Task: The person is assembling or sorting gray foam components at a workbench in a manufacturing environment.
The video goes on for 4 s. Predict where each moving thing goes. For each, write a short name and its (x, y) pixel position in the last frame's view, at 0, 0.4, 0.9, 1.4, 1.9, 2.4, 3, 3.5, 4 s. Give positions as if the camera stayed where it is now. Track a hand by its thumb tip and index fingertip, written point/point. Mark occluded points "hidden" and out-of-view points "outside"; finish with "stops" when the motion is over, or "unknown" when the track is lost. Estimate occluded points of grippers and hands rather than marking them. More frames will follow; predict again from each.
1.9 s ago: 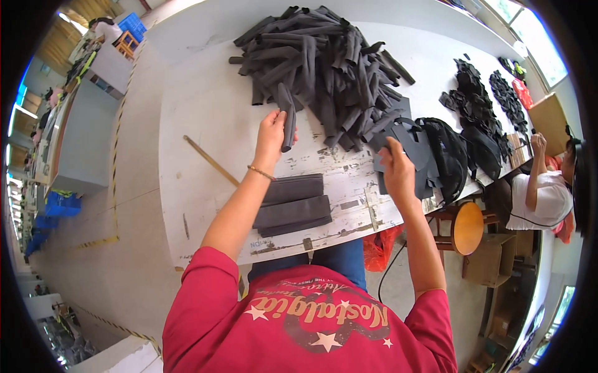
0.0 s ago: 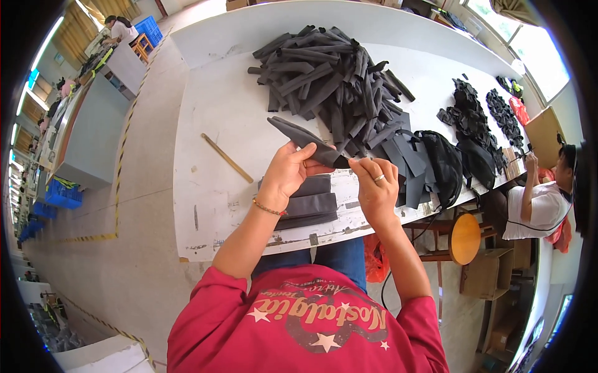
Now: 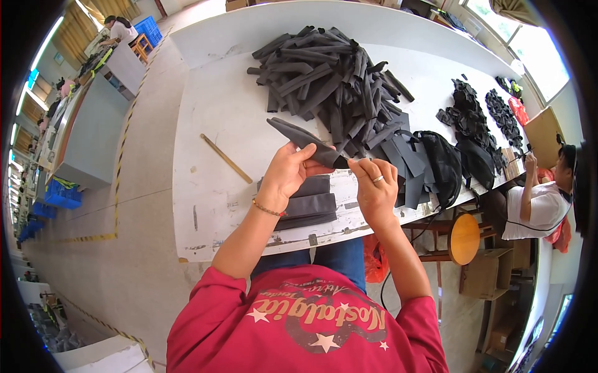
dark gray fabric sleeve: (306, 142) (305, 148) (306, 148) (293, 141) (281, 145) (283, 155) (292, 157) (290, 162) (292, 164)
flat gray foam strip: (344, 163) (346, 176) (335, 184) (326, 179) hidden hidden (336, 189) hidden hidden
left hand: (313, 143)/(318, 140) (324, 148)/(323, 136) (324, 149)/(328, 145) (316, 152)/(332, 158) (304, 145)/(320, 148) (305, 156)/(321, 158) (289, 134)/(305, 142) (296, 154)/(311, 159) (297, 145)/(310, 153)
right hand: (358, 172)/(354, 160) (338, 178)/(344, 158) (328, 181)/(336, 172) (322, 189)/(326, 182) (313, 182)/(319, 173) (322, 191)/(326, 185) (335, 200)/(339, 196) (330, 196)/(332, 193) (331, 200)/(334, 197)

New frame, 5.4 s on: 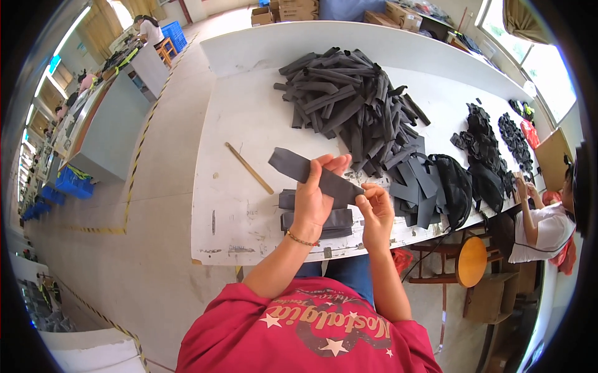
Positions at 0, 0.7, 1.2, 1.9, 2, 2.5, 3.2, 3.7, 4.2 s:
dark gray fabric sleeve: (316, 175) (318, 190) (311, 199) (324, 199) stops
dark gray fabric sleeve: hidden hidden hidden (326, 103) (325, 104) (310, 135) (316, 150) (331, 161) (315, 159)
flat gray foam strip: hidden hidden hidden (407, 173) (403, 175) (409, 153) (358, 189) (364, 183) (352, 189)
left hand: (311, 162)/(330, 156) (292, 169)/(292, 168) (288, 187)/(285, 184) (309, 116)/(305, 115) (307, 119)/(303, 119) (314, 135)/(313, 138) (324, 146)/(328, 150) (335, 153)/(340, 156) (346, 160)/(353, 155)
right hand: (361, 196)/(362, 196) (352, 187)/(353, 188) (339, 195)/(344, 190) (404, 182)/(408, 180) (403, 187)/(404, 186) (408, 157)/(411, 157) (351, 197)/(359, 182) (361, 187)/(366, 178) (345, 191)/(357, 174)

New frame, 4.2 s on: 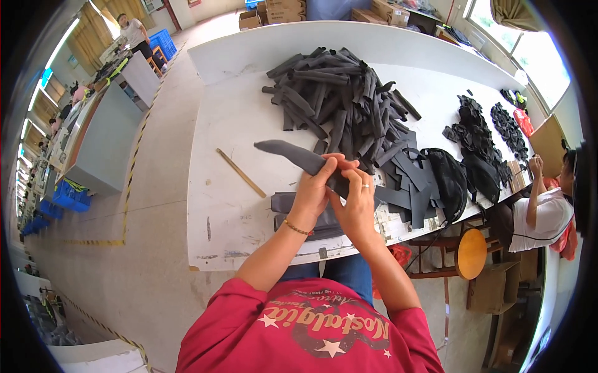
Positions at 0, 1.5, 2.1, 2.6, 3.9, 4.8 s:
dark gray fabric sleeve: (303, 160) (305, 167) (306, 171) (303, 168) (340, 173) (326, 218)
left hand: (334, 160)/(342, 154) (307, 154)/(322, 149) (315, 167)/(328, 163) (294, 150)/(311, 139) (279, 160)/(284, 149) (337, 199)/(342, 201)
right hand: (335, 191)/(346, 173) (342, 198)/(347, 194) (339, 198)/(341, 195) (340, 182)/(346, 185) (378, 185)/(375, 188) (349, 183)/(347, 172)

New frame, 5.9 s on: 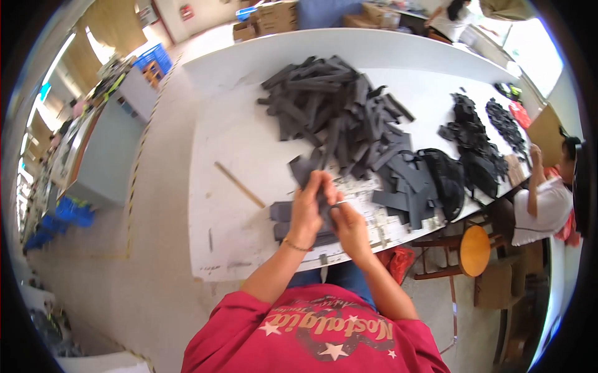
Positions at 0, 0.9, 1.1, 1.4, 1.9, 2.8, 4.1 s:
dark gray fabric sleeve: (314, 186) (306, 188) (305, 188) (304, 190) (286, 190) (280, 233) (280, 233)
dark gray fabric sleeve: (316, 159) (316, 159) (316, 159) (316, 159) (316, 159) (316, 159) (281, 169)
flat gray foam strip: (390, 200) (390, 200) (390, 200) (390, 200) (390, 200) (382, 197) (333, 194)
left hand: (313, 172)/(327, 181) (282, 164)/(301, 163) (284, 165)/(303, 163) (283, 167)/(302, 165) (263, 170)/(278, 163) (307, 173)/(297, 172) (295, 165)/(296, 163)
right hand: (331, 210)/(329, 215) (342, 194)/(340, 202) (344, 195)/(337, 203) (336, 203)/(336, 204) (323, 200)/(323, 192) (388, 203)/(393, 194) (336, 207)/(342, 192)

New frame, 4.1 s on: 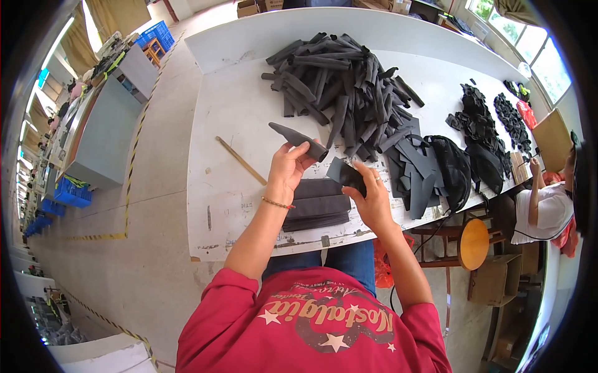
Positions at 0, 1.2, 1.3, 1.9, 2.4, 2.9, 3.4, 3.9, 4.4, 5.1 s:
dark gray fabric sleeve: (299, 141) (291, 150) (287, 147) (314, 156) (297, 145) (296, 148) (295, 155) (295, 162) (293, 160) (312, 161)
flat gray foam strip: (347, 174) (334, 182) (336, 181) (337, 177) (338, 180) (340, 183) (341, 186) hidden hidden hidden
left hand: (306, 141)/(306, 139) (325, 151)/(335, 156) (319, 145)/(330, 154) (328, 151)/(344, 160) (328, 144)/(340, 150) (333, 156)/(348, 164) (302, 134)/(315, 133) (308, 154)/(323, 150) (307, 150)/(323, 146) (308, 149)/(325, 145)
right hand: (346, 188)/(354, 173) (330, 185)/(335, 171) (338, 193)/(342, 184) (335, 187)/(339, 184) (330, 181)/(333, 175) (337, 193)/(340, 184) (344, 196)/(348, 190) (342, 194)/(343, 188) (335, 187)/(340, 183) (355, 171)/(348, 170)

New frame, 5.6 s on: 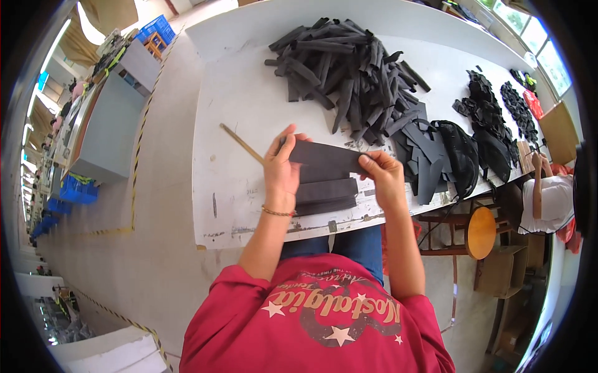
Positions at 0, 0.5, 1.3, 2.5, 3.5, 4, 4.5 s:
dark gray fabric sleeve: (324, 157) (319, 170) (331, 169) (331, 169) (331, 169) (331, 169) hidden
dark gray fabric sleeve: (344, 104) (344, 104) (330, 111) (335, 133) (313, 137) (309, 135) (326, 144)
flat gray foam strip: hidden hidden (414, 139) (370, 151) (356, 164) (353, 167) hidden
left hand: (291, 135)/(294, 127) (291, 120)/(292, 116) (326, 110)/(324, 110) (338, 132)/(333, 119) (343, 131)/(356, 139) (339, 134)/(352, 141) (319, 127)/(327, 125)
right hand: (362, 158)/(360, 156) (348, 170)/(356, 163) (417, 147)/(419, 144) (369, 162)/(373, 147) (353, 175)/(356, 167) (354, 177)/(357, 172) (345, 187)/(352, 180)

